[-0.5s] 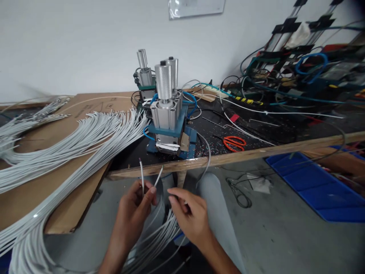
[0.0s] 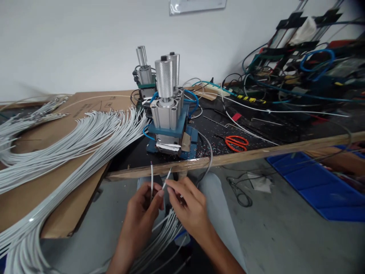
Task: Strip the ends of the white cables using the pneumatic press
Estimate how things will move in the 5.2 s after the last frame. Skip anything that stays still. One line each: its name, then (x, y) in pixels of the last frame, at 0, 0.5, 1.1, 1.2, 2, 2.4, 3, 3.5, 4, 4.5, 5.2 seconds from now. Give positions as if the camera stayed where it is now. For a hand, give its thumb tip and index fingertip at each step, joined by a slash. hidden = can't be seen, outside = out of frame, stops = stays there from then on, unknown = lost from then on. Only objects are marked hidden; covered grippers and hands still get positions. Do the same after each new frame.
white cable: (165, 183) (166, 199) (159, 234) (159, 235) (160, 253) (157, 264) (157, 267) (161, 263) (143, 219) (145, 215) (145, 212)
left hand: (164, 189)/(161, 193) (161, 196)/(162, 205) (167, 210)/(165, 216) (166, 210)/(163, 218) (156, 215)/(154, 219) (156, 218)/(154, 221) (157, 218)/(155, 222) (159, 218)/(153, 226) (156, 213)/(154, 223) (155, 212)/(156, 221) (156, 209)/(155, 217)
right hand: (172, 190)/(167, 183) (167, 186)/(165, 192) (163, 217)/(166, 222) (165, 221)/(165, 215) (157, 222)/(156, 228) (156, 225)/(156, 231) (159, 223)/(157, 230) (160, 222)/(158, 231) (160, 220)/(159, 230) stops

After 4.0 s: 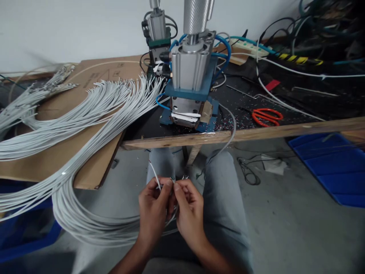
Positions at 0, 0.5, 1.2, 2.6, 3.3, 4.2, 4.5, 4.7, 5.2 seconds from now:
white cable: (158, 183) (159, 180) (160, 178) (160, 170) (164, 169) (166, 155) (169, 140) (169, 136) (168, 134)
left hand: (172, 179)/(168, 187) (171, 178)/(170, 186) (171, 175)/(169, 182) (175, 168)/(171, 176) (177, 167)/(173, 173) (143, 135)/(147, 128) (149, 128)/(153, 125) (150, 131)/(158, 125) (154, 135)/(159, 134)
right hand: (174, 185)/(172, 193) (174, 185)/(172, 192) (175, 184)/(172, 192) (177, 175)/(171, 184) (176, 173)/(170, 182) (183, 138)/(178, 129) (181, 133)/(177, 124) (181, 130)/(177, 121) (179, 128)/(177, 119)

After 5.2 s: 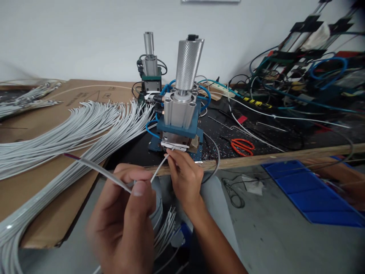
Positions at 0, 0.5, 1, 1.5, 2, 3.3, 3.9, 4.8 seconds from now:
white cable: (158, 169) (159, 169) (160, 174) (169, 199) (172, 210) (177, 201) (178, 204) (169, 238)
left hand: (145, 177)/(150, 178) (147, 178)/(151, 181) (146, 176)/(147, 182) (171, 179)/(171, 178) (176, 188)/(175, 185) (181, 202)/(176, 204) (180, 205)/(179, 209) (177, 248)/(174, 266)
right hand: (169, 159)/(166, 149) (170, 159)/(166, 149) (171, 162)/(167, 152) (172, 200)/(166, 192) (176, 211)/(171, 200) (177, 225)/(170, 215) (178, 229)/(169, 219) (188, 248)/(178, 239)

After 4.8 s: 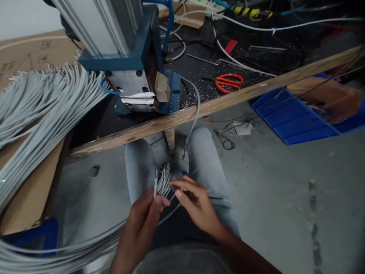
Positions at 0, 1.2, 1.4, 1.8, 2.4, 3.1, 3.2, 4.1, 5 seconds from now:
white cable: (156, 189) (166, 226) (167, 218) (163, 228) (153, 210) (155, 206) (155, 206) (163, 207) (151, 212)
left hand: (162, 195)/(164, 206) (142, 201)/(144, 207) (148, 195)/(149, 200) (144, 200)/(145, 206) (142, 183)/(146, 188) (143, 181)/(146, 186) (142, 181)/(145, 185) (146, 182)/(147, 186) (141, 180)/(146, 187)
right hand: (175, 191)/(167, 186) (153, 203)/(157, 206) (152, 196)/(159, 202) (152, 202)/(157, 205) (146, 183)/(147, 188) (146, 182)/(149, 188) (146, 183)/(148, 188) (151, 184)/(155, 191) (144, 184)/(146, 189)

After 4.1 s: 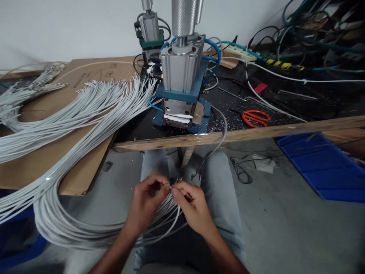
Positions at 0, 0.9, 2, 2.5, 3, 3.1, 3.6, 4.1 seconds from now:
white cable: (177, 215) (167, 215) (170, 172) (166, 152) (165, 149) stops
left hand: (167, 186)/(166, 191) (165, 183)/(164, 191) (161, 170)/(157, 161) (159, 170)/(159, 172) (158, 168)/(160, 169) stops
right hand: (170, 190)/(169, 199) (168, 187)/(162, 195) (174, 174)/(167, 165) (179, 137)/(174, 128) (177, 134)/(172, 124) stops

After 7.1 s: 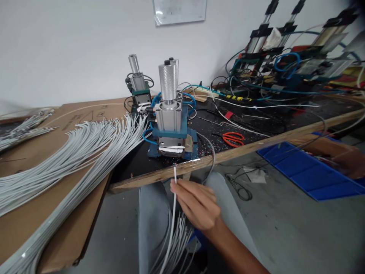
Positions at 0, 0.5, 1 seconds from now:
white cable: (173, 213) (179, 257) (184, 263)
right hand: (178, 191)/(173, 185) (188, 248)/(175, 233) (187, 245)/(176, 231)

